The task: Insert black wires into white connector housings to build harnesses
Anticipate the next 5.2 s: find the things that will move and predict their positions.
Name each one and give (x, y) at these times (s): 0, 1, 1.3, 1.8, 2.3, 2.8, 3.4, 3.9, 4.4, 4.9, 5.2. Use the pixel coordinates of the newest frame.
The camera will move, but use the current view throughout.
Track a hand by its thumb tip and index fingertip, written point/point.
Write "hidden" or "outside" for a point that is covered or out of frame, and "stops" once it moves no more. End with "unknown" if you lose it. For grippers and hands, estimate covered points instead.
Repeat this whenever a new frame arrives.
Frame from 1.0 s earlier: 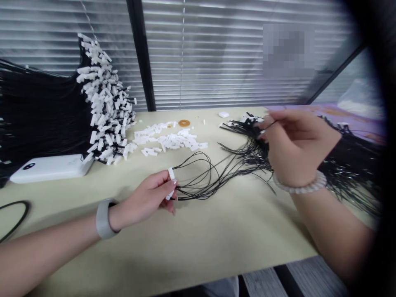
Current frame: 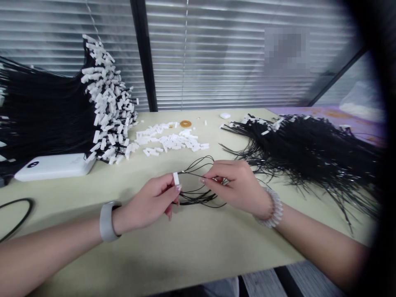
black wire harness with white connectors: (192, 185) (192, 186) (192, 186) (192, 186) (192, 186) (192, 186) (194, 192) (192, 195) (192, 196) (190, 165) (188, 162)
left hand: (182, 186)/(178, 196) (181, 187)/(177, 199) (182, 187)/(177, 199) (181, 188)/(177, 199) (182, 189)/(176, 200) (182, 189)/(177, 200) (183, 192)/(177, 204) (185, 195)/(178, 209) (186, 196)/(177, 209) (171, 173)/(173, 179) (171, 171)/(172, 176)
right hand: (206, 180)/(209, 186) (207, 183)/(211, 190) (208, 183)/(211, 190) (208, 182)/(211, 190) (210, 182)/(214, 188) (209, 183)/(214, 190) (206, 180)/(202, 183) (199, 185)/(196, 185) (198, 188)/(194, 187) (218, 154)/(216, 158) (200, 179)/(197, 186)

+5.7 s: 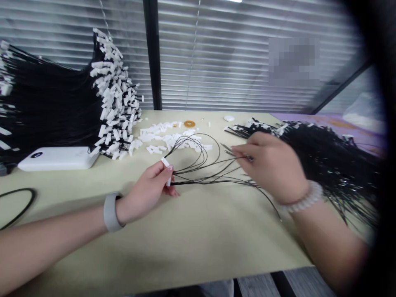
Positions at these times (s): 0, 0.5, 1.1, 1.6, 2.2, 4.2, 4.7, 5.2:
black wire harness with white connectors: (192, 163) (191, 163) (197, 185) (197, 200) (197, 202) (196, 173) (199, 181) (196, 190)
left hand: (174, 167)/(175, 175) (173, 166)/(174, 173) (182, 181)/(182, 191) (187, 193)/(187, 201) (188, 195)/(188, 203) (179, 174)/(180, 183) (183, 183)/(181, 194) (186, 187)/(183, 198)

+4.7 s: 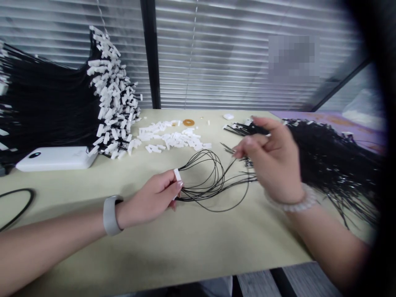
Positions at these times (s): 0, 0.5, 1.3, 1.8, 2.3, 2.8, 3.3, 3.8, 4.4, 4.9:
black wire harness with white connectors: (198, 180) (195, 188) (196, 194) (195, 196) (195, 201) (188, 164) (190, 162) (187, 160) (194, 181) (193, 198)
left hand: (183, 182)/(180, 192) (185, 186)/(182, 197) (188, 190)/(181, 202) (188, 192)/(179, 204) (188, 197)/(180, 207) (178, 173)/(177, 180) (176, 173)/(178, 179) (170, 165)/(172, 174) (178, 174)/(178, 181) (181, 185)/(180, 191)
right hand: (246, 141)/(256, 119) (206, 180)/(201, 183) (204, 181)/(197, 184) (202, 182)/(198, 185) (198, 186)/(197, 189) (195, 186)/(194, 189) (198, 183)/(194, 187) (272, 130)/(271, 112) (214, 174)/(205, 172) (199, 185)/(194, 188)

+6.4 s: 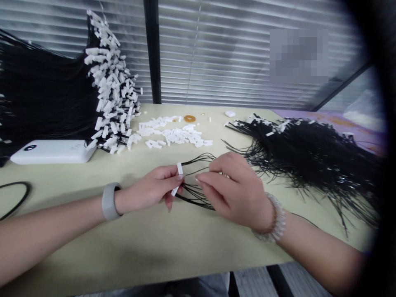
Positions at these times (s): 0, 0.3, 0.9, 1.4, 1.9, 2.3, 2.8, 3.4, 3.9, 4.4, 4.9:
black wire harness with white connectors: (192, 181) (190, 172) (189, 169) (189, 169) (189, 170) (189, 168) (193, 174) (197, 173) (197, 186) stops
left hand: (186, 176)/(183, 185) (183, 172)/(180, 182) (180, 167)/(180, 178) (181, 170)/(180, 180) (181, 171)/(179, 182) (181, 171)/(180, 180) (182, 172)/(179, 182) (182, 172)/(181, 182) (185, 179)/(184, 186) (186, 183)/(184, 190) (187, 184)/(184, 191)
right hand: (202, 184)/(199, 183) (193, 192)/(197, 198) (194, 188)/(196, 191) (195, 189)/(196, 194) (195, 191)/(193, 198) (195, 194)/(191, 200) (214, 175)/(213, 180) (289, 128)/(290, 99) (205, 179)/(203, 182) (204, 184)/(209, 194) (205, 183)/(209, 192)

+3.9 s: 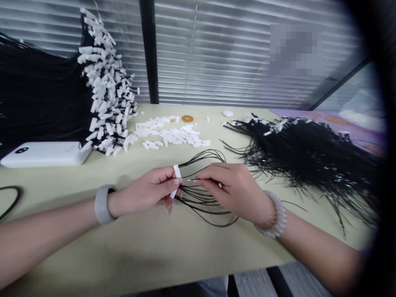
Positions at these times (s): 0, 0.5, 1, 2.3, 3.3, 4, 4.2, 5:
black wire harness with white connectors: (194, 188) (194, 191) (195, 190) (194, 195) (183, 151) (185, 154) (185, 156) (193, 186)
left hand: (182, 181)/(181, 188) (183, 184)/(181, 192) (184, 185)/(181, 193) (185, 189)/(180, 199) (163, 157)/(165, 166) (165, 158)/(167, 166) (166, 159)/(167, 168) (176, 180)/(180, 184)
right hand: (202, 181)/(201, 183) (202, 186)/(207, 196) (202, 185)/(206, 193) (198, 186)/(200, 192) (206, 171)/(200, 176) (242, 148)/(238, 140) (274, 129)/(277, 105) (207, 180)/(205, 186)

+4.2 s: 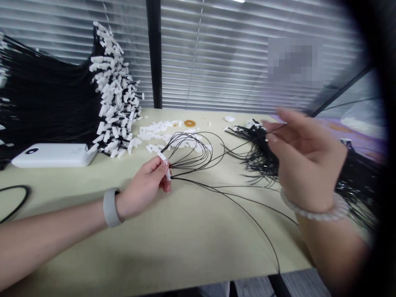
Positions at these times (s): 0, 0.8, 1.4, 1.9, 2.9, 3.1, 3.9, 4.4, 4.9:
black wire harness with white connectors: (187, 160) (195, 190) (195, 193) (197, 200) (194, 179) stops
left hand: (169, 163)/(170, 171) (178, 183)/(182, 187) (181, 186)/(184, 191) (185, 189)/(184, 196) (181, 176)/(183, 183) stops
right hand: (275, 136)/(277, 114) (209, 184)/(207, 190) (210, 187)/(205, 193) (204, 187)/(198, 191) (205, 205)/(205, 208) (206, 202)/(204, 206) (208, 194)/(197, 192) (214, 198)/(205, 203) (210, 202)/(209, 209)

